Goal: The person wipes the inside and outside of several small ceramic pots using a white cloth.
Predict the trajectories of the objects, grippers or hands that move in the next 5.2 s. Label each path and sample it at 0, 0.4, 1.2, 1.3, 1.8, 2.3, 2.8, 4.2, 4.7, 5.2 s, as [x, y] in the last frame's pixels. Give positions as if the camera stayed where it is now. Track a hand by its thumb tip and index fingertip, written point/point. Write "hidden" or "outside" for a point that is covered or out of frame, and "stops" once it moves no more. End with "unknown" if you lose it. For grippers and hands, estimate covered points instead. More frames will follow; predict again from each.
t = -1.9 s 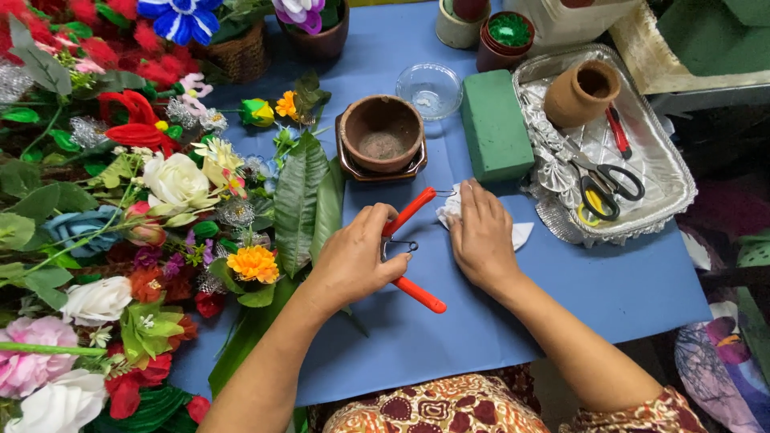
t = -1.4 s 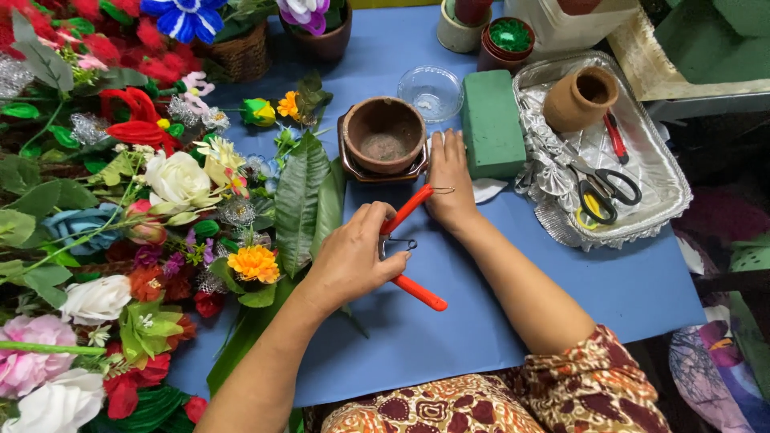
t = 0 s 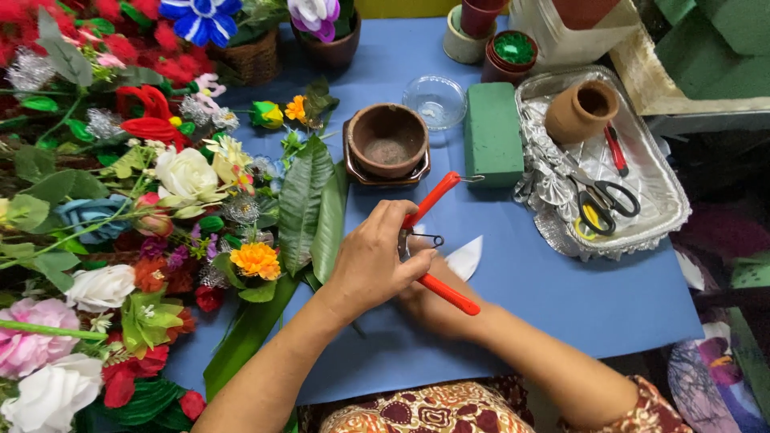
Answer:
red-handled pruning shears: [417, 242] [414, 254] [407, 251] [404, 249] [406, 255] [408, 264] [590, 226] [587, 175] stops
white cloth: [460, 261] [593, 319] [474, 244] [470, 242] [534, 264] [534, 264] [534, 264] [517, 252] [357, 272] [582, 321]
long green leaves: [310, 208] [310, 208] [310, 208] [310, 208] [310, 208] [310, 208] [310, 208] [303, 199] [298, 188] [304, 188]
left hand: [424, 255]/[416, 215] [423, 268]/[412, 236] [414, 261]/[402, 221] [406, 264]/[394, 222] [411, 281]/[402, 239] [383, 247]/[378, 212] [409, 275]/[398, 225] [353, 258]/[337, 236] [304, 230]/[311, 210] [314, 236]/[318, 209]
right hand: [408, 281]/[397, 258] [561, 318]/[557, 284] [457, 261]/[454, 231] [447, 264]/[444, 230] [476, 228]/[475, 209] [447, 257]/[441, 246] [624, 228]/[623, 222] [473, 307]/[481, 252] [340, 366]/[314, 304] [547, 357]/[548, 308]

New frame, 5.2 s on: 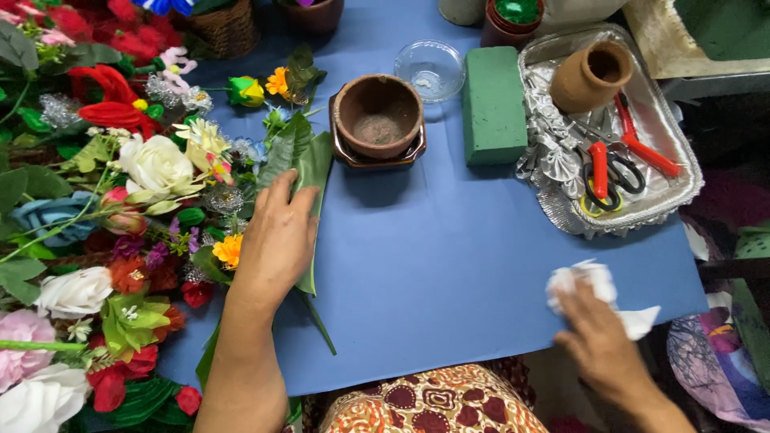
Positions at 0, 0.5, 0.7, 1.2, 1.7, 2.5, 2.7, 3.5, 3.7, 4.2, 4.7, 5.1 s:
white cloth: [592, 298] [553, 274] [500, 281] stops
round brown clay bowl: [378, 114] [378, 114] [378, 114] [378, 114] [378, 114] [378, 114] [378, 114] [378, 114] [371, 118] [367, 111] [361, 101] [363, 101]
square dark glazed pot: [378, 141] [378, 141] [378, 141] [378, 141] [378, 141] [378, 141] [378, 141] [378, 141] [371, 145] [365, 137] [359, 128] [353, 121]
small terracotta vase: [591, 77] [591, 77] [591, 77] [590, 74] [593, 58] stops
long green leaves: [298, 168] [298, 166] [284, 176] stops
left hand: [311, 220]/[314, 191] [339, 204]/[334, 178] [343, 208]/[337, 180] [339, 209]/[334, 182] [340, 210]/[334, 183] [345, 214]/[340, 186] [345, 215]/[341, 189] [347, 213]/[343, 181] [349, 214]/[339, 177] [343, 220]/[330, 189] [348, 214]/[328, 187] [346, 210]/[325, 183]
right hand: [555, 334]/[557, 286] [546, 270]/[554, 251] [591, 174]/[616, 149] [576, 99]/[613, 82] [630, 115]/[639, 98] [618, 237]/[635, 214] [609, 233]/[627, 208] [398, 183]/[423, 113] [377, 169]/[410, 92] [374, 163]/[407, 93] [371, 154]/[400, 89] [388, 154]/[418, 99]

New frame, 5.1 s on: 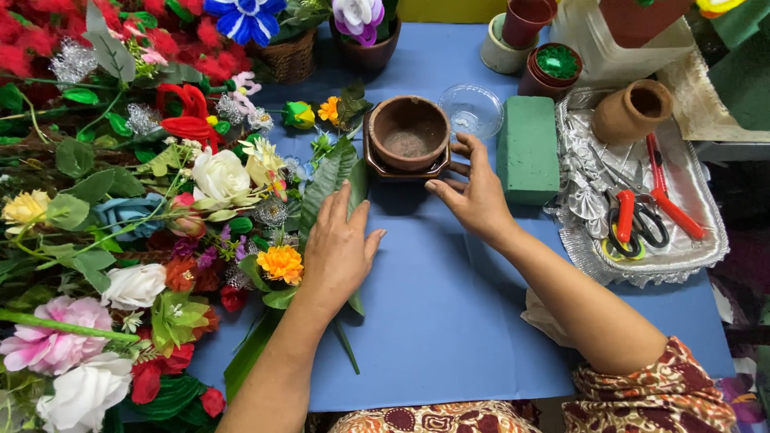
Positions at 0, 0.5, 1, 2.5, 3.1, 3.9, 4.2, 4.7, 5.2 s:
round brown clay bowl: [408, 132] [408, 132] [408, 132] [479, 183] [428, 238] [418, 246] stops
left hand: [381, 232]/[364, 204] [382, 231]/[366, 203] [382, 227]/[368, 200] [383, 221]/[375, 186] [400, 236]/[395, 201] [392, 236]/[380, 193] [394, 239]/[382, 194] stops
right hand: [427, 183]/[460, 135] [425, 187]/[450, 134] [463, 173]/[465, 145] [507, 221]/[505, 208] [451, 268]/[450, 257] [429, 139]/[435, 143] [429, 141]/[432, 140] [389, 134]/[371, 134] [388, 134]/[370, 135]

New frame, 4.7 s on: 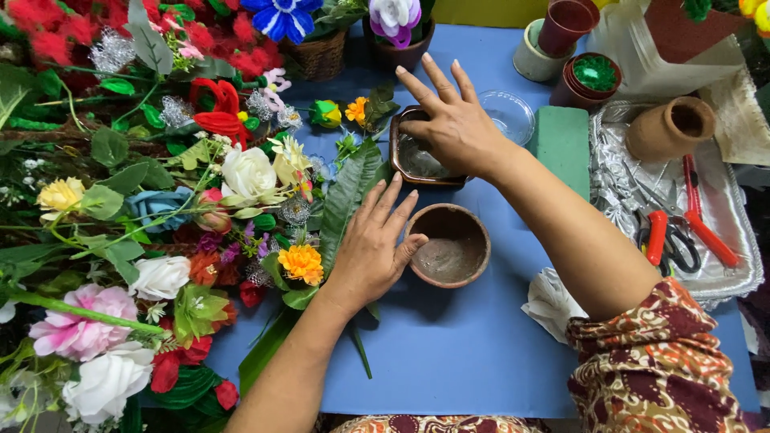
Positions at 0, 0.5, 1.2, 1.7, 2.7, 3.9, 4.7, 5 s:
clear plastic dish: [423, 155] [427, 156] [432, 152] [433, 148] [508, 110] [507, 131] stops
right hand: [423, 131]/[405, 130] [421, 131]/[403, 130] [414, 129]/[406, 124] [438, 124]/[441, 122] [527, 90]/[527, 81] [511, 120]/[501, 105] [583, 162]/[572, 157] [546, 219]/[547, 202]

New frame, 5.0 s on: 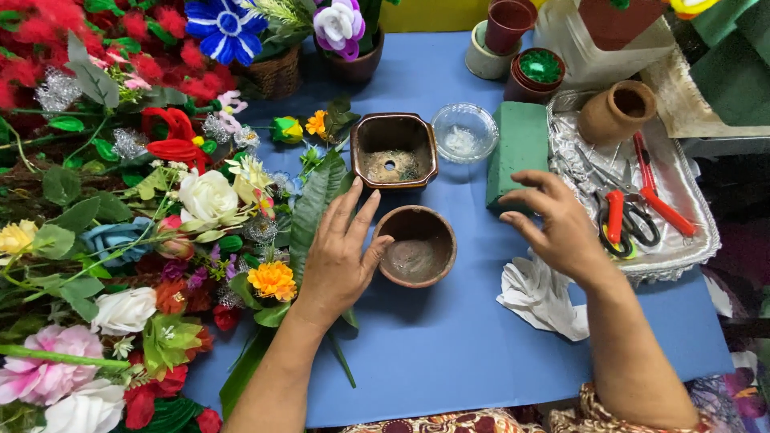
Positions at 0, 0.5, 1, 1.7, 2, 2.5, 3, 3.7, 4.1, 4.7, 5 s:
green floral foam block: [519, 152] [519, 152] [519, 152] [520, 147] [518, 154] [511, 185] [500, 200] [498, 208] stops
left hand: [391, 235]/[379, 191] [366, 220]/[369, 189] [362, 221]/[370, 191] [377, 226]/[374, 197] [376, 225]/[374, 198] [383, 229]/[377, 200] [393, 244]/[386, 205] [376, 243]/[398, 208] [373, 244]/[398, 211] [365, 243]/[387, 207] [366, 242]/[387, 206]
right hand: [504, 215]/[503, 199] [519, 198]/[515, 193] [498, 209]/[516, 179] [486, 191]/[503, 163] [491, 199]/[504, 171] [478, 233]/[501, 202] [464, 242]/[494, 208] [476, 240]/[485, 207] [479, 239]/[485, 207] [488, 239]/[487, 206] [489, 241]/[487, 206]

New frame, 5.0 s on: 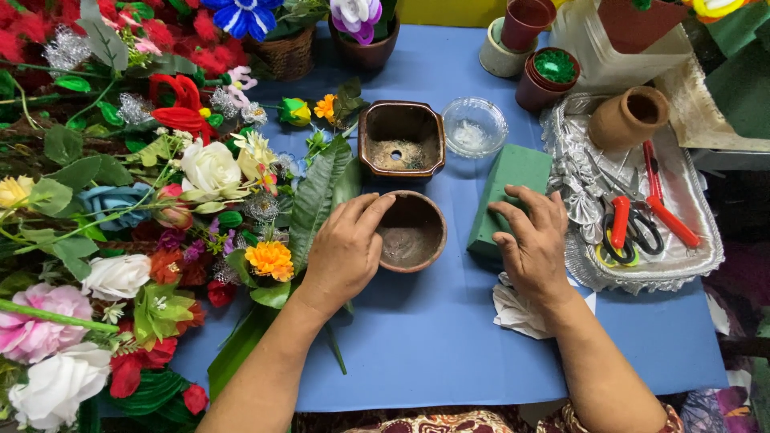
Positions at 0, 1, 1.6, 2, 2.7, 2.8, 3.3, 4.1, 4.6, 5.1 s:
square dark glazed pot: [401, 140] [401, 140] [401, 140] [401, 145] [437, 89] [461, 72] [454, 43] [443, 40] stops
clear plastic dish: [474, 127] [474, 127] [474, 127] [474, 127] [474, 127] [474, 127] [474, 127] [474, 127] [474, 127] [483, 111]
clear plastic dish: [474, 131] [474, 131] [474, 131] [474, 131] [474, 131] [474, 131] [474, 131] [474, 131] [474, 131] [483, 115]
left hand: [370, 231]/[394, 197] [367, 219]/[383, 187] [363, 216]/[377, 186] [380, 228]/[385, 200] [391, 239]/[390, 213] [391, 238]/[391, 211] [389, 237]/[389, 209] [389, 235]/[389, 208] stops
right hand: [493, 239]/[492, 205] [496, 239]/[492, 206] [473, 200]/[469, 174] [427, 194]/[429, 170] [459, 140]/[472, 121] [480, 122]/[498, 96] [465, 75]/[478, 61] [457, 73]/[464, 58] [481, 108]/[494, 92] [499, 111]/[508, 94]

